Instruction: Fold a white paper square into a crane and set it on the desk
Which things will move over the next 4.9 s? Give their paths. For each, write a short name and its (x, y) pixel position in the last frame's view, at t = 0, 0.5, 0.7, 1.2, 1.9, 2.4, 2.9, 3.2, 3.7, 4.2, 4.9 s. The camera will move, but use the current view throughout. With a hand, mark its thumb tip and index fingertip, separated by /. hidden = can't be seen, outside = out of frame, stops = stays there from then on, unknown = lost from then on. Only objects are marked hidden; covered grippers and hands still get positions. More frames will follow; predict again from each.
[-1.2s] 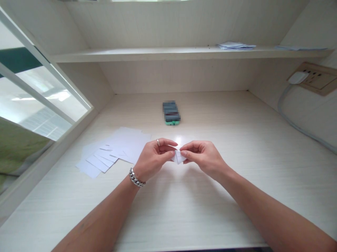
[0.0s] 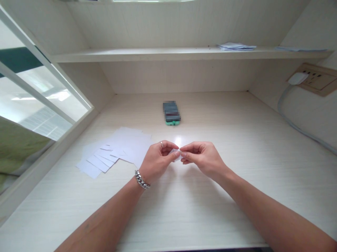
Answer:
left hand: (183, 152)/(179, 150) (180, 151)/(175, 146) (180, 151)/(175, 146) (180, 151)/(176, 146) (181, 152)/(178, 155) (182, 150)/(181, 154) (182, 150)/(180, 152) (181, 150)/(179, 152) (178, 149)/(177, 151) (181, 154)/(181, 156) (180, 150)/(179, 153)
right hand: (179, 153)/(179, 151) (182, 149)/(184, 156) (182, 148)/(184, 155) (182, 149)/(185, 156) (181, 153)/(183, 160) (184, 151)/(184, 157) (183, 150)/(184, 157) (182, 150)/(183, 157) (182, 152)/(181, 156) (185, 156)/(187, 161) (184, 149)/(184, 152)

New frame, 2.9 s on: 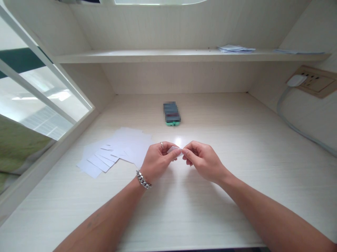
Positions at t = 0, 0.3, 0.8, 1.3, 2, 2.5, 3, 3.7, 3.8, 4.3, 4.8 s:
folded white paper: (176, 150) (176, 150) (177, 151) (178, 156) (180, 152) (193, 146) (181, 154) (179, 144) (179, 144) (178, 157) (179, 157)
left hand: (182, 150)/(180, 152) (181, 150)/(179, 152) (178, 149)/(177, 151) (181, 154)/(181, 156) (180, 150)/(179, 153) (174, 156)/(174, 159) (184, 157)/(182, 162) (184, 149)/(182, 153) (183, 148)/(182, 153) (183, 149)/(179, 153) (181, 146)/(180, 151)
right hand: (183, 150)/(184, 158) (182, 151)/(183, 157) (182, 152)/(181, 156) (185, 156)/(187, 161) (184, 149)/(183, 152) (197, 141)/(198, 145) (186, 149)/(185, 150) (182, 146)/(182, 152) (181, 149)/(182, 155) (180, 153)/(183, 160) (181, 153)/(182, 157)

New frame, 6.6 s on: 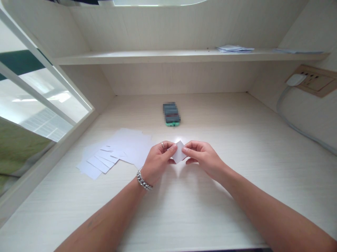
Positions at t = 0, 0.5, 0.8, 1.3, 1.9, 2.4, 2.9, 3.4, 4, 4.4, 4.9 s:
folded white paper: (179, 152) (182, 153) (182, 153) (184, 156) (184, 156) (181, 153) (179, 151) (180, 149) (180, 144) (177, 148) (173, 147)
left hand: (180, 146)/(178, 151) (183, 148)/(181, 151) (183, 148)/(182, 151) (181, 149)/(181, 148) (181, 151)/(180, 150) (177, 148)/(176, 148) (177, 149)/(178, 149) (178, 149)/(178, 149) (179, 150)/(179, 142) (176, 150)/(170, 141) (172, 150)/(173, 142)
right hand: (181, 149)/(182, 153) (186, 148)/(184, 150) (187, 149)/(183, 150) (184, 148)/(182, 150) (186, 149)/(181, 149) (183, 148)/(185, 146) (184, 152)/(181, 154) (184, 151)/(183, 154) (188, 148)/(185, 148) (187, 149)/(184, 149) (181, 156)/(180, 148)

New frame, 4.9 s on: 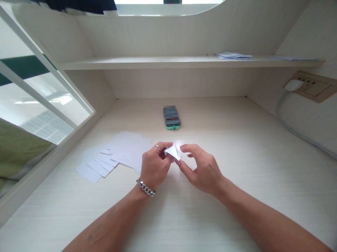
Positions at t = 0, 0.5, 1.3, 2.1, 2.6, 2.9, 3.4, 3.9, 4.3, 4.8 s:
folded white paper: (173, 151) (176, 153) (177, 153) (174, 156) (177, 159) (179, 155) (178, 157) (179, 162) (180, 164) (181, 168)
left hand: (172, 154)/(173, 146) (173, 155)/(177, 147) (178, 156)/(179, 143) (183, 151)/(184, 151) (182, 155)/(185, 149) (182, 157)/(182, 146) (179, 156)/(182, 149) (184, 158)/(185, 163) (184, 162)/(179, 172) (185, 166)/(178, 176)
right hand: (181, 160)/(180, 152) (188, 154)/(184, 152) (185, 154)/(179, 151) (182, 153)/(177, 151) (180, 157)/(179, 153) (184, 154)/(181, 152) (184, 155)/(181, 153) (182, 156)/(178, 154) stops

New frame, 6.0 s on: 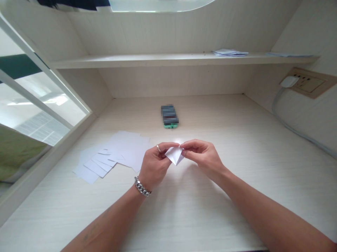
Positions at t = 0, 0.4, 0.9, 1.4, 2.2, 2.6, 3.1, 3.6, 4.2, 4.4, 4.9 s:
folded white paper: (175, 155) (176, 157) (178, 156) (180, 153) (183, 157) (183, 157) (179, 155) (179, 156) (183, 169) stops
left hand: (179, 154)/(180, 147) (179, 156)/(181, 151) (180, 150)/(180, 153) (174, 145)/(177, 149) (183, 155)/(184, 153) (183, 152)/(184, 153) (181, 151)/(178, 152) (182, 152)/(179, 153) (186, 165)/(181, 168) (186, 165)/(180, 169) (185, 162)/(181, 167)
right hand: (181, 152)/(180, 148) (181, 154)/(180, 150) (180, 151)/(178, 151) (180, 150)/(181, 153) (182, 153)/(185, 156) (182, 153)/(185, 155) (180, 150)/(178, 152) (179, 151)/(178, 153) (183, 153)/(183, 149) (184, 152)/(184, 149) (180, 158)/(180, 148)

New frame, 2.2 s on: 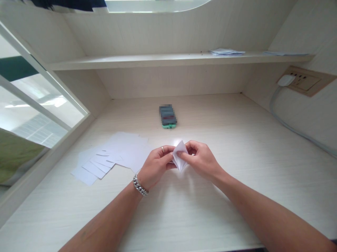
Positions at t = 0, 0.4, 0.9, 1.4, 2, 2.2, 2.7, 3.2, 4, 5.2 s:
folded white paper: (181, 157) (181, 157) (177, 155) (177, 156) (181, 169) (181, 169) (180, 168) (180, 168) (178, 156) (178, 157)
left hand: (180, 155)/(181, 153) (181, 152)/(181, 153) (179, 151)/(176, 152) (180, 152)/(177, 153) (184, 164)/(179, 168) (184, 165)/(178, 169) (183, 162)/(179, 167) (182, 164)/(180, 167) (178, 153)/(176, 150) (177, 154)/(176, 151)
right hand: (180, 153)/(183, 156) (180, 153)/(183, 155) (178, 150)/(176, 152) (177, 151)/(176, 153) (181, 153)/(181, 148) (181, 152)/(181, 149) (178, 158)/(178, 148) (182, 146)/(180, 145) (176, 153)/(177, 150) (177, 154)/(178, 152)

